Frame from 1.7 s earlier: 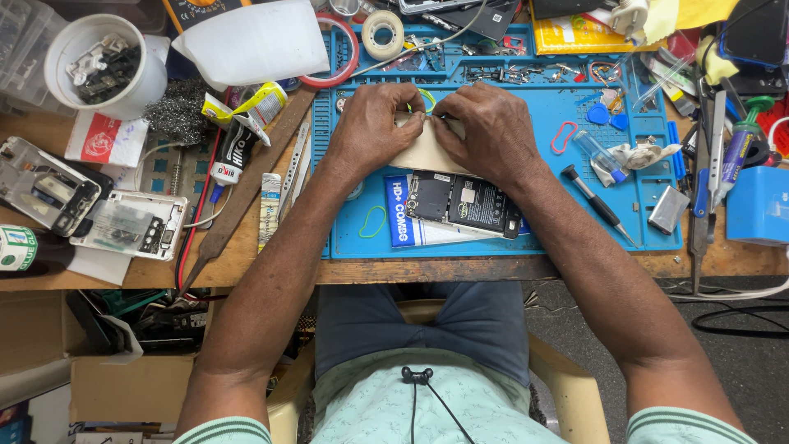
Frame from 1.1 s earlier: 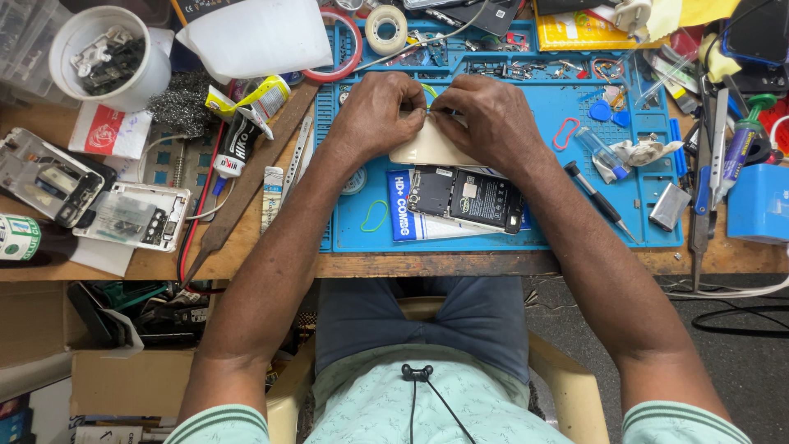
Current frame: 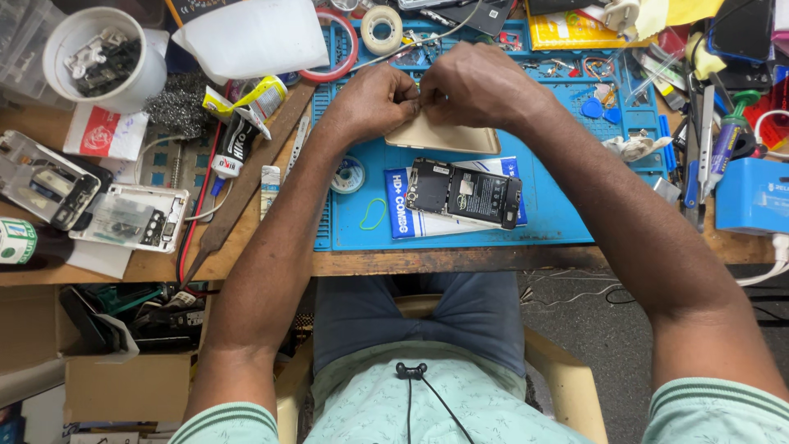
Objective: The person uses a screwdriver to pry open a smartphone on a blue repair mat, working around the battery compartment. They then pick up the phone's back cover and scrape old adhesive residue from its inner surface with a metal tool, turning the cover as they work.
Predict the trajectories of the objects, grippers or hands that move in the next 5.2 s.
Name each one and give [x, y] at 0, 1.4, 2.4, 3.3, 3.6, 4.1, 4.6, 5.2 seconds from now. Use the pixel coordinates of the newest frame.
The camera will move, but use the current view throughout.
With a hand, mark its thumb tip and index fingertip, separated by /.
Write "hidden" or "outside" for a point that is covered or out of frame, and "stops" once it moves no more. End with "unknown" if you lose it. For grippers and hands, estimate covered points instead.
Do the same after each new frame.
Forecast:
gold phone back cover: [441, 133] [418, 130] [446, 142] [453, 154] stops
long metal tweezers: [706, 133] [706, 133] [693, 93] [504, 82] [502, 83] [501, 82] [502, 83] [502, 90]
left hand: [417, 108]/[416, 108] [396, 112]/[389, 116] [409, 126]/[409, 126] [411, 138]/[412, 140] stops
right hand: [440, 106]/[430, 101] [738, 154]/[740, 135] [658, 123]/[685, 93] [456, 116]/[457, 108] [454, 117]/[453, 112] stops

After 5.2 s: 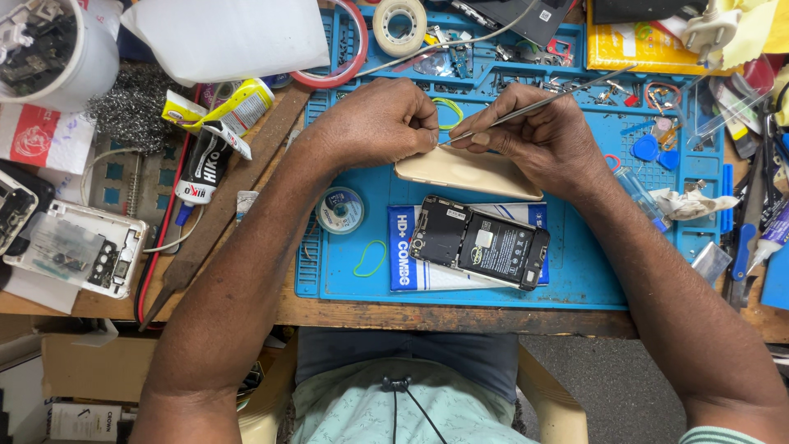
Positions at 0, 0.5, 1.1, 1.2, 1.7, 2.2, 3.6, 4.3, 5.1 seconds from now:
long metal tweezers: [536, 106] [544, 142] [540, 125] [539, 125] [542, 150] [544, 145] [539, 145] [538, 128] [536, 143]
right hand: [478, 136]/[477, 131] [489, 157]/[486, 152] [478, 147]/[478, 141] [475, 149]/[475, 143] [489, 163]/[490, 160] [485, 155]/[485, 156] [482, 157]/[481, 152] [473, 149]/[473, 144] [479, 157]/[476, 149]

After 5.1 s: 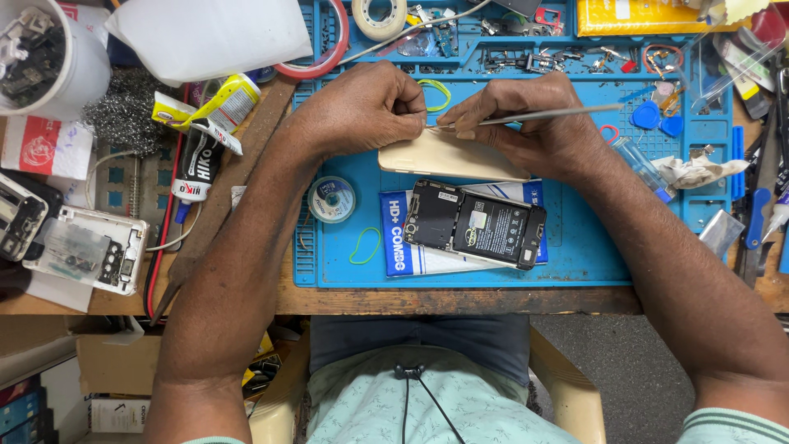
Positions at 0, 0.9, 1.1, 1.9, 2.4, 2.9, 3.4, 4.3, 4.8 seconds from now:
long metal tweezers: [530, 116] [528, 102] [523, 103] [528, 73] [530, 69] [530, 70] [526, 74] [512, 98] [519, 96]
left hand: [420, 131]/[408, 135] [421, 126]/[414, 131] [420, 128]/[412, 131] [419, 129]/[410, 127] [419, 130]/[410, 125] [424, 126]/[414, 122] [417, 127]/[401, 121] stops
right hand: [473, 135]/[469, 127] [467, 128]/[461, 123] [468, 125]/[457, 120] [468, 112]/[474, 104] [473, 111]/[473, 104] [466, 113]/[474, 105] [463, 116]/[473, 107] [471, 124]/[467, 119] [469, 127]/[467, 120]

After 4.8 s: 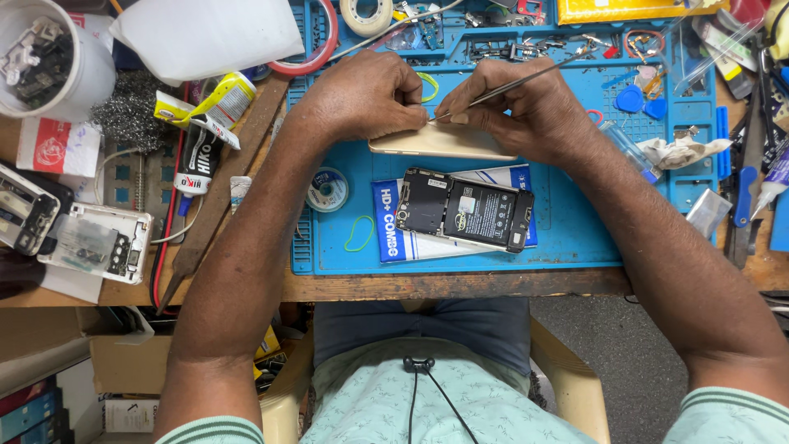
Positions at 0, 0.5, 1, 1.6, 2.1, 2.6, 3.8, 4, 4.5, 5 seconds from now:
gold phone back cover: [441, 141] [443, 137] [453, 130] [468, 62] [436, 37] hidden [393, 50] [330, 106] [419, 337] [391, 229]
opened black smartphone with exposed battery: [465, 210] [465, 210] [465, 210] [465, 210] [465, 210] [473, 194] [587, 135] [630, 191] [499, 235] [444, 229]
long metal tweezers: [505, 86] [516, 45] [530, 75] stops
left hand: [413, 120]/[394, 120] [419, 119]/[403, 116] [419, 116]/[428, 105] [438, 19]/outside outside unknown
right hand: [460, 119]/[457, 112] [492, 71]/[491, 42] [503, 78]/[507, 70] [539, 64]/[542, 44] [519, 82]/[522, 50] [492, 215]/[505, 150] [621, 117]/[618, 81] [656, 173]/[654, 136] [507, 217]/[503, 184] [533, 101]/[539, 92]

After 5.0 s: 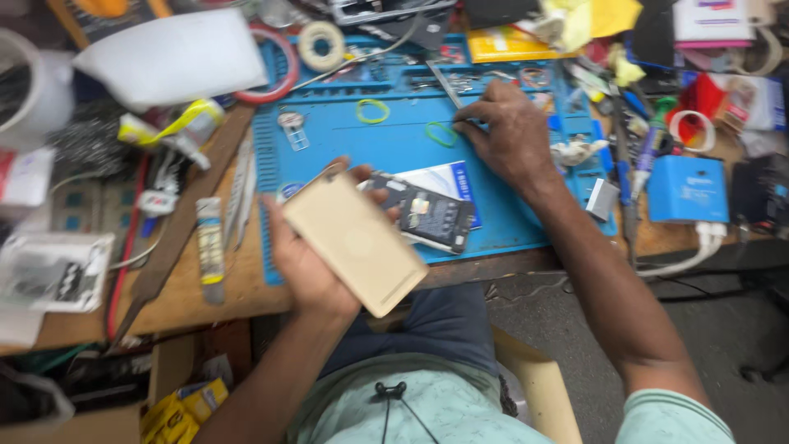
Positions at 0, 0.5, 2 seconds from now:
gold phone back cover: [354, 241] [393, 241] [406, 264]
left hand: [261, 198]/[342, 164] [306, 189]/[384, 168] [327, 213]/[394, 192]
right hand: [460, 129]/[463, 122] [412, 166]/[413, 157] [403, 209]/[394, 197]

